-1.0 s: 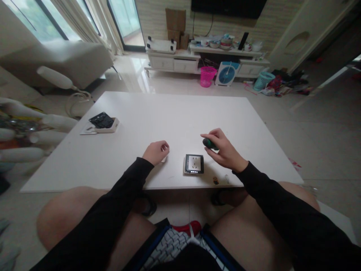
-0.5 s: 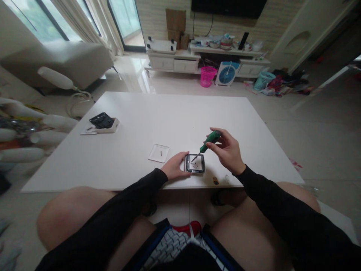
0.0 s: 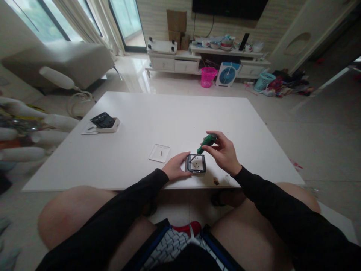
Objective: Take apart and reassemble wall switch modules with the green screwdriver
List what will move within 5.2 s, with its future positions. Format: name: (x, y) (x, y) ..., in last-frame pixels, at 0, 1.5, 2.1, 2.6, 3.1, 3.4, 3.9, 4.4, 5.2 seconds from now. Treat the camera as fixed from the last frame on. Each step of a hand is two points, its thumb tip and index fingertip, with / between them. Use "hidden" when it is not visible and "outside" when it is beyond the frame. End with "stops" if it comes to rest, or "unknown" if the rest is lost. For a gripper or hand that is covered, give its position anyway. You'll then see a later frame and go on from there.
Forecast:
green screwdriver: (205, 145) (196, 148) (195, 146) (194, 150) (197, 151) (197, 149) (197, 147) stops
right hand: (202, 147)/(204, 134) (192, 145)/(191, 141) (190, 148)/(187, 142) (191, 144)/(189, 145) (190, 144)/(194, 141) (192, 150)/(191, 147) (193, 149)/(192, 146) (190, 151)/(190, 147) (193, 147)/(190, 144)

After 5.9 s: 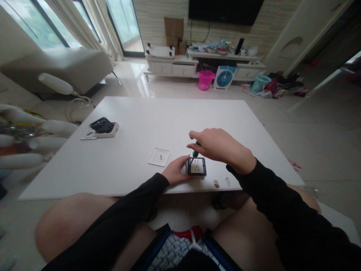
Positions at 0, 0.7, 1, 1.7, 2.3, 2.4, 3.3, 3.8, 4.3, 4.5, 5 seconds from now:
right hand: (191, 147)/(192, 142) (187, 150)/(188, 143) (192, 148)/(185, 141) (190, 145)/(189, 146) (194, 149)/(190, 149) (192, 149)/(189, 149) (189, 145)/(192, 150) (193, 147)/(191, 149) (194, 147)/(190, 150) stops

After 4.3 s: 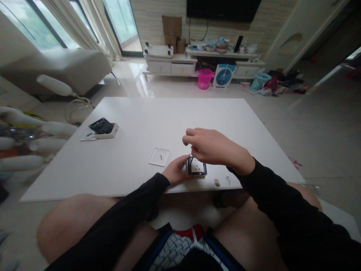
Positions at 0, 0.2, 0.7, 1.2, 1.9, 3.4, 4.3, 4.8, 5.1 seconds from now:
green screwdriver: (193, 154) (193, 150) (194, 151) (193, 155) (192, 157) (208, 129) (218, 149) (213, 157) (211, 161)
left hand: (192, 176)/(195, 158) (193, 177)/(194, 158) (192, 177)/(194, 158) (193, 176)/(194, 158) (193, 176)/(195, 158) (193, 177)/(192, 155) (186, 180)/(185, 169) stops
right hand: (193, 147)/(190, 149) (190, 149)/(189, 149) (191, 149)/(188, 150) (193, 145)/(189, 145) (191, 148)/(187, 147) (205, 133)/(199, 125) (216, 151)/(209, 147) (210, 157)/(204, 156) (209, 162)/(201, 161)

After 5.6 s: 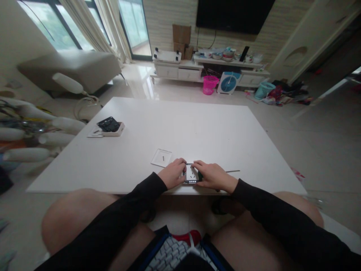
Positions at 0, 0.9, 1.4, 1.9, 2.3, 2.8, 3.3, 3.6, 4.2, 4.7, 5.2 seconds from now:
left hand: (184, 177)/(185, 174) (185, 170)/(184, 172) (184, 171)/(185, 172) (184, 171)/(184, 171) (183, 170)/(183, 171) (180, 168)/(180, 169) (185, 170)/(183, 173) stops
right hand: (197, 185)/(192, 168) (196, 185)/(190, 169) (196, 185)/(190, 168) (192, 187)/(191, 169) stops

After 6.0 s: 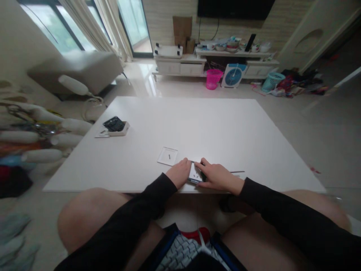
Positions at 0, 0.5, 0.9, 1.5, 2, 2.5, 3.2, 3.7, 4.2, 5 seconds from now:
green screwdriver: (209, 175) (210, 172) (210, 169) (199, 138) (199, 134) (206, 136) (228, 127) (208, 124) (200, 127) (200, 128)
wall socket module with dark frame: (196, 173) (197, 175) (198, 167) (190, 139) (190, 134) (191, 132) stops
white square cover plate: (168, 156) (168, 156) (168, 156) (168, 156) (170, 151) (172, 130) (168, 129) stops
left hand: (188, 169)/(190, 171) (189, 171)/(190, 171) (191, 162)/(193, 163) (185, 135)/(186, 137) (177, 160)/(171, 147) (176, 134)/(171, 128) (184, 131)/(185, 132) (185, 130)/(186, 131) (186, 129)/(187, 131) (182, 131)/(188, 131)

